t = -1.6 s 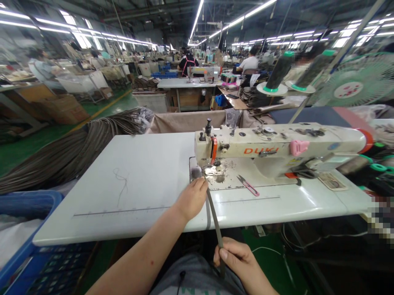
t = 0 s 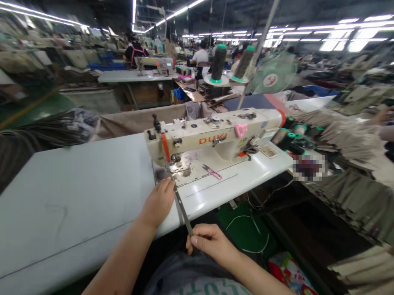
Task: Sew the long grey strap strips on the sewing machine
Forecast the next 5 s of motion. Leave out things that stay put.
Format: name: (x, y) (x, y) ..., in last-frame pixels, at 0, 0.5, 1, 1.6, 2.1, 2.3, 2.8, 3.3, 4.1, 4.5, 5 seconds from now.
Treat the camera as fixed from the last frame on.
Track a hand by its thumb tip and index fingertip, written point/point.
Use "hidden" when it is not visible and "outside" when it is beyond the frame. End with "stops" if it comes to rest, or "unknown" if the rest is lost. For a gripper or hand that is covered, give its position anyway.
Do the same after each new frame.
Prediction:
right hand: (189, 238)/(187, 250) (188, 236)/(190, 252) (188, 242)/(191, 248) (184, 233)/(186, 242) (186, 237)/(188, 251) (186, 237)/(189, 251) (187, 238)/(190, 254) (183, 235)/(187, 237) (192, 237)/(187, 249) (190, 237)/(191, 257) (189, 239)/(192, 257)

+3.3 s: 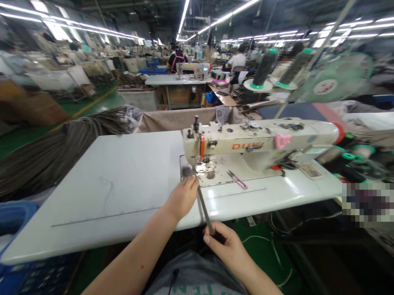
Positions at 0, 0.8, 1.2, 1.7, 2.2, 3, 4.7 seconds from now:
right hand: (202, 235)/(205, 239) (214, 240)/(205, 250) (210, 240)/(209, 260) (209, 241)/(208, 260) (210, 242)/(208, 256) (210, 235)/(203, 242) unknown

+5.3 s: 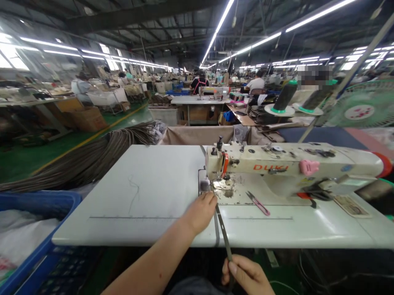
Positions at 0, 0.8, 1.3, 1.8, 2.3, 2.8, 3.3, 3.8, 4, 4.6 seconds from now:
right hand: (227, 261)/(224, 277) (226, 262)/(223, 280) (219, 264)/(220, 271) (224, 260)/(221, 270) (226, 258)/(223, 279) (226, 260)/(223, 281) (226, 265)/(224, 288) (225, 256)/(219, 262) (226, 258)/(222, 273) (226, 260)/(222, 277)

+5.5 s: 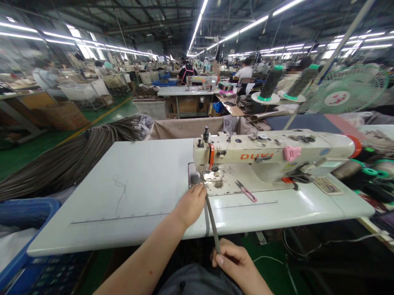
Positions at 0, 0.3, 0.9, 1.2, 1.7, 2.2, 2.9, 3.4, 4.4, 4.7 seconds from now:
right hand: (214, 255)/(215, 268) (216, 243)/(209, 240) (218, 251)/(213, 261) (219, 251)/(213, 262) (216, 249)/(214, 266) (211, 252)/(216, 261) (214, 244)/(211, 255) (216, 247)/(214, 261) (212, 249)/(210, 252) (214, 246)/(211, 255)

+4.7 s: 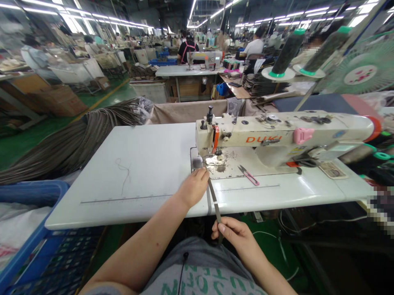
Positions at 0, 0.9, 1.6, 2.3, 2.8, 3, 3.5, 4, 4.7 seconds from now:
right hand: (217, 224)/(214, 231) (218, 225)/(217, 240) (214, 231)/(216, 237) (217, 224)/(215, 236) (219, 224)/(215, 238) (218, 225)/(217, 241) (216, 232)/(217, 242) (218, 223)/(213, 224) (221, 226)/(215, 234)

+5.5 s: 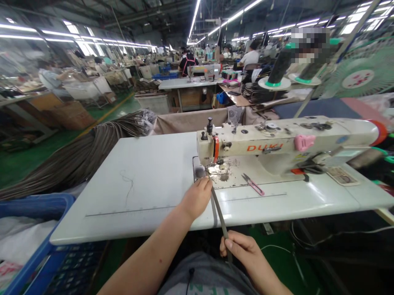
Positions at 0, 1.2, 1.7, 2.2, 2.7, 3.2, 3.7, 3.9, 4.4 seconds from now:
right hand: (223, 238)/(223, 254) (221, 238)/(219, 252) (223, 237)/(220, 254) (222, 242)/(223, 260) (223, 236)/(218, 241) (224, 237)/(222, 254) (223, 238)/(222, 255) (223, 238)/(222, 255) (219, 250)/(222, 254)

